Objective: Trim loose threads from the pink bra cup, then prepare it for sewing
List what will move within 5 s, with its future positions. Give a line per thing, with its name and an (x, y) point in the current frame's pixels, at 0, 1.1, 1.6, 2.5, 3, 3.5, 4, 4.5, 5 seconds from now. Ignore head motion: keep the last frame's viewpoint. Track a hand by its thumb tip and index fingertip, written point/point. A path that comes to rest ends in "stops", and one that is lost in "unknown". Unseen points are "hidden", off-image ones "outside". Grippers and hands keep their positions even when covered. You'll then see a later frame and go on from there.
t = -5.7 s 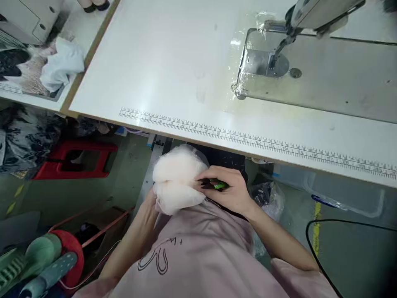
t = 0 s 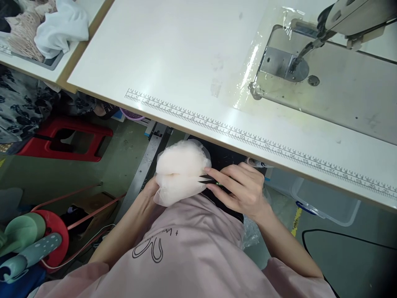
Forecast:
green and black thread snips: (211, 180) (216, 180) (217, 182) (215, 176) (215, 177) (218, 176) (217, 177) (202, 181) (196, 183)
right hand: (209, 181)/(208, 170) (210, 183)/(205, 171) (216, 185)/(208, 172) (213, 179)/(208, 167) (212, 177)/(208, 169) (217, 177)/(217, 168) (218, 176)/(213, 170) (202, 183)/(200, 173) (198, 183)/(193, 175)

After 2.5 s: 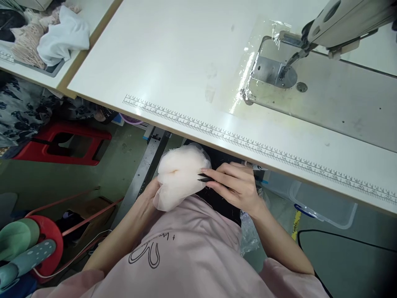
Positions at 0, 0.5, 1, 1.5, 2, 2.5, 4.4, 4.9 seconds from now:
green and black thread snips: (209, 179) (209, 180) (213, 179) (212, 180) (197, 184) (191, 186) stops
left hand: (174, 175)/(179, 171) (178, 173)/(184, 175) (178, 169)/(183, 174) (178, 172)/(182, 176) (184, 173)/(189, 164) (184, 175)/(186, 165) unknown
right hand: (208, 181)/(203, 170) (207, 180)/(202, 172) (212, 179)/(211, 171) (212, 178)/(207, 173) (197, 186)/(194, 176) (193, 186)/(188, 178) (192, 185)/(186, 180) (194, 183)/(189, 178)

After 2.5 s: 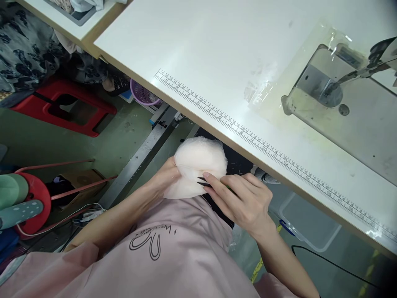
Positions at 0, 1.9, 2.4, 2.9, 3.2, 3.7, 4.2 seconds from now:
green and black thread snips: (208, 183) (205, 182) (207, 181) (205, 179) (204, 180) (201, 181) (221, 191)
right hand: (209, 183)/(207, 174) (207, 182)/(204, 176) (210, 180)/(208, 175) (209, 179)/(206, 175) (208, 179)/(205, 175) (208, 180)/(204, 177) (220, 183)/(212, 175)

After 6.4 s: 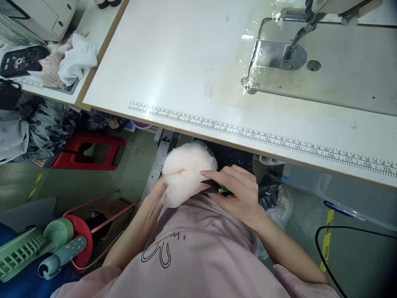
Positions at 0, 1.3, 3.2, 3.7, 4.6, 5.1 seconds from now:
green and black thread snips: (215, 187) (201, 184) (198, 185) (197, 184) (197, 185) (205, 182)
left hand: (181, 174)/(184, 172) (189, 178)/(191, 166) (188, 178)/(189, 164) (188, 177)/(191, 164) (193, 175)/(194, 169) (193, 175)/(196, 166)
right hand: (204, 184)/(203, 173) (205, 182)/(198, 175) (202, 181)/(196, 176) (201, 181)/(196, 176) (200, 185)/(194, 177) (207, 182)/(200, 172)

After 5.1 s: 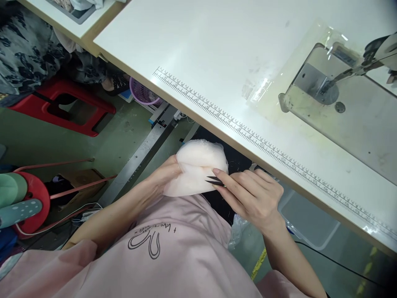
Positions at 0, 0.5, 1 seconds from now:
green and black thread snips: (218, 181) (210, 183) (208, 181)
right hand: (218, 182)/(217, 170) (213, 180)/(212, 173) (212, 180)/(210, 173)

